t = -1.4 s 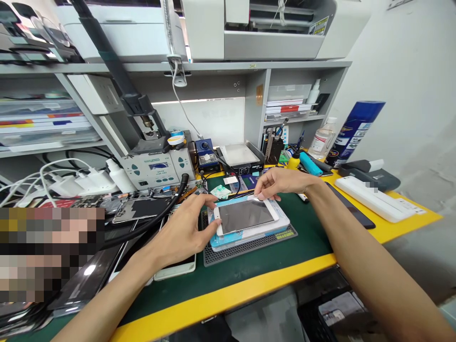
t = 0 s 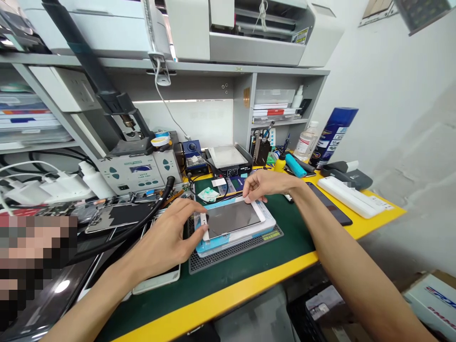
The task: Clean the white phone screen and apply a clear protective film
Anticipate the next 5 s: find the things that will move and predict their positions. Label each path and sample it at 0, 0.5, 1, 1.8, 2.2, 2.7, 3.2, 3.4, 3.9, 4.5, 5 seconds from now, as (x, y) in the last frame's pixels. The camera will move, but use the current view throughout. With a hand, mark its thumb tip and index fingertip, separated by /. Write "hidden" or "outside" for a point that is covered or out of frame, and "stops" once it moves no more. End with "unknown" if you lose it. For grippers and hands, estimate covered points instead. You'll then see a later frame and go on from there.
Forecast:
left hand: (208, 226)/(207, 214) (208, 227)/(211, 213) (208, 227)/(211, 214) (209, 227)/(210, 218) (209, 228)/(211, 219) (207, 239)/(211, 216) (206, 240)/(209, 216) (206, 239)/(209, 215) stops
right hand: (248, 203)/(247, 200) (249, 202)/(249, 201) (249, 203)/(246, 203) (250, 199)/(247, 202) (252, 198)/(245, 198) (250, 192)/(242, 193) (248, 190)/(242, 191) (248, 193)/(242, 193) (252, 199)/(245, 196) stops

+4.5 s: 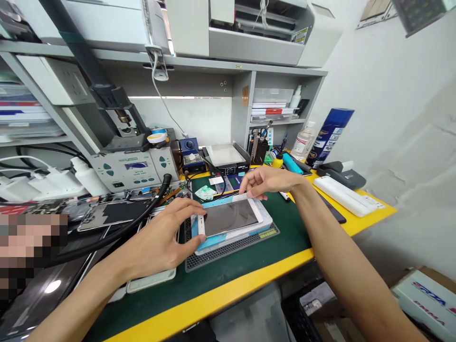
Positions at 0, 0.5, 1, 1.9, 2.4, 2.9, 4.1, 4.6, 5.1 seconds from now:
right hand: (250, 198)/(243, 195) (251, 200)/(243, 197) (251, 201)/(242, 199) (250, 206)/(243, 198) (250, 209)/(244, 199) (250, 209)/(244, 200) (253, 205)/(246, 200) stops

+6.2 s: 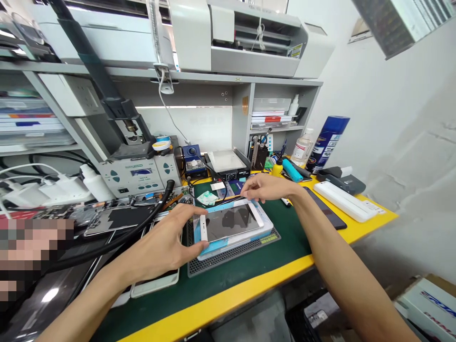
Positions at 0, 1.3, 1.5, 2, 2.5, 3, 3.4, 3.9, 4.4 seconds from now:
white smartphone: (232, 221) (227, 212) (221, 201) (195, 189) (192, 203) (191, 207) (189, 210) (191, 213) (190, 215)
clear protective screen film: (232, 220) (227, 213) (221, 201) (195, 189) (191, 203) (191, 207) (189, 210) (190, 213) (189, 215)
left hand: (208, 240)/(208, 214) (198, 231)/(207, 196) (198, 223)/(184, 177) (200, 209)/(191, 188) (205, 220)/(194, 194) (192, 204)/(192, 194) (183, 196)/(191, 198) (178, 192)/(193, 196) (173, 189)/(188, 200)
right hand: (247, 199)/(246, 200) (243, 214)/(245, 209) (237, 205)/(239, 200) (207, 202)/(210, 200) (199, 219)/(204, 215) (199, 224)/(203, 218) (197, 227)/(201, 221) (197, 229)/(198, 222) (195, 232)/(195, 222)

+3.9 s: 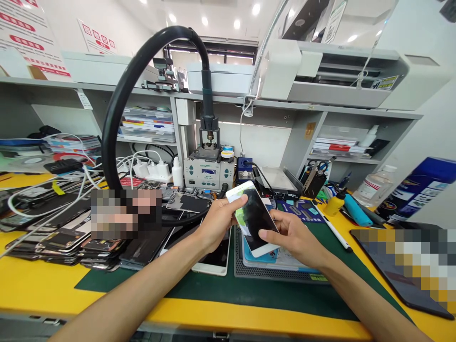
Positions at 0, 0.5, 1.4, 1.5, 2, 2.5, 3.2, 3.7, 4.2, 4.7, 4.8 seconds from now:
white smartphone: (252, 218) (252, 219) (253, 220) (253, 220) (252, 213) (251, 213) (252, 214) (254, 223) (261, 235) stops
clear protective screen film: (252, 218) (252, 219) (253, 220) (253, 220) (252, 213) (251, 213) (252, 214) (254, 223) (261, 235) stops
left hand: (248, 196)/(255, 203) (245, 193)/(251, 206) (237, 188)/(251, 197) (237, 187)/(251, 198) (254, 205)/(250, 195) (246, 195)/(247, 191) (236, 188)/(247, 198) (240, 191)/(247, 209) (251, 199)/(250, 219) stops
right hand: (260, 234)/(256, 228) (259, 236)/(253, 227) (260, 236)/(257, 230) (260, 236)/(257, 230) (258, 228)/(256, 223) (258, 229)/(255, 224) (258, 229)/(259, 228) (260, 233)/(257, 231) (262, 219)/(267, 234) (268, 215)/(277, 238) (271, 213)/(278, 237)

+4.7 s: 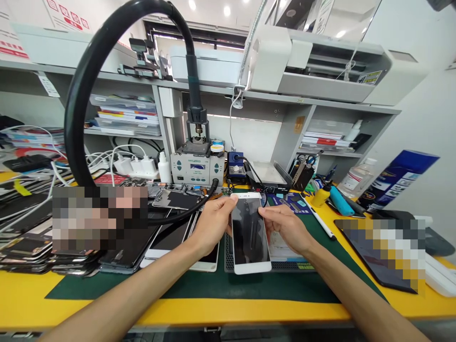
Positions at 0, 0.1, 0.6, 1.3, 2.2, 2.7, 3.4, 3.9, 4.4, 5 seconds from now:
white smartphone: (250, 232) (250, 232) (254, 237) (255, 240) (257, 242) (260, 243) (256, 237) (261, 237) (258, 220) (244, 200)
clear protective screen film: (250, 232) (250, 232) (254, 237) (255, 240) (257, 242) (260, 243) (256, 237) (261, 237) (258, 220) (244, 200)
left hand: (241, 195)/(236, 215) (241, 195)/(236, 215) (247, 199)/(247, 218) (249, 200)/(247, 220) (250, 204)/(247, 224) (251, 204)/(252, 222) (260, 216)/(257, 212) (252, 208)/(259, 220) (259, 217)/(259, 211) (247, 200)/(244, 199)
right hand: (258, 209)/(266, 232) (260, 207)/(267, 231) (248, 216)/(247, 214) (260, 205)/(265, 225) (256, 205)/(256, 218) (262, 203)/(267, 221) (262, 201)/(261, 216) (264, 199)/(266, 214) (276, 187)/(266, 209) (257, 207)/(261, 227)

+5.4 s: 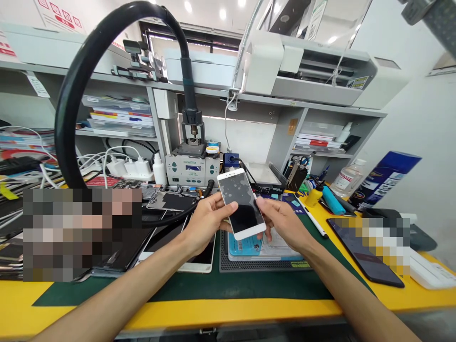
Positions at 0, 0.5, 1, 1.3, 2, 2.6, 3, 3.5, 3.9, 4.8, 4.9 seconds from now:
white smartphone: (241, 202) (244, 208) (248, 214) (248, 216) (253, 223) (255, 228) (251, 217) (256, 214) stops
clear protective screen film: (241, 202) (244, 208) (248, 214) (248, 216) (253, 223) (255, 228) (251, 217) (256, 214) stops
left hand: (242, 203)/(242, 197) (243, 208)/(246, 199) (247, 213)/(250, 206) (248, 215)/(250, 209) (254, 223)/(255, 221) (258, 228)/(258, 225) (250, 213)/(250, 220) (252, 219)/(245, 236) (257, 240)/(246, 234) (260, 236)/(252, 232) (259, 237)/(251, 235)
right hand: (255, 203)/(253, 221) (256, 201)/(259, 227) (253, 207)/(257, 224) (261, 197)/(259, 219) (264, 195)/(267, 219) (269, 194)/(268, 215) (255, 206)/(253, 213) (257, 203)/(255, 210) stops

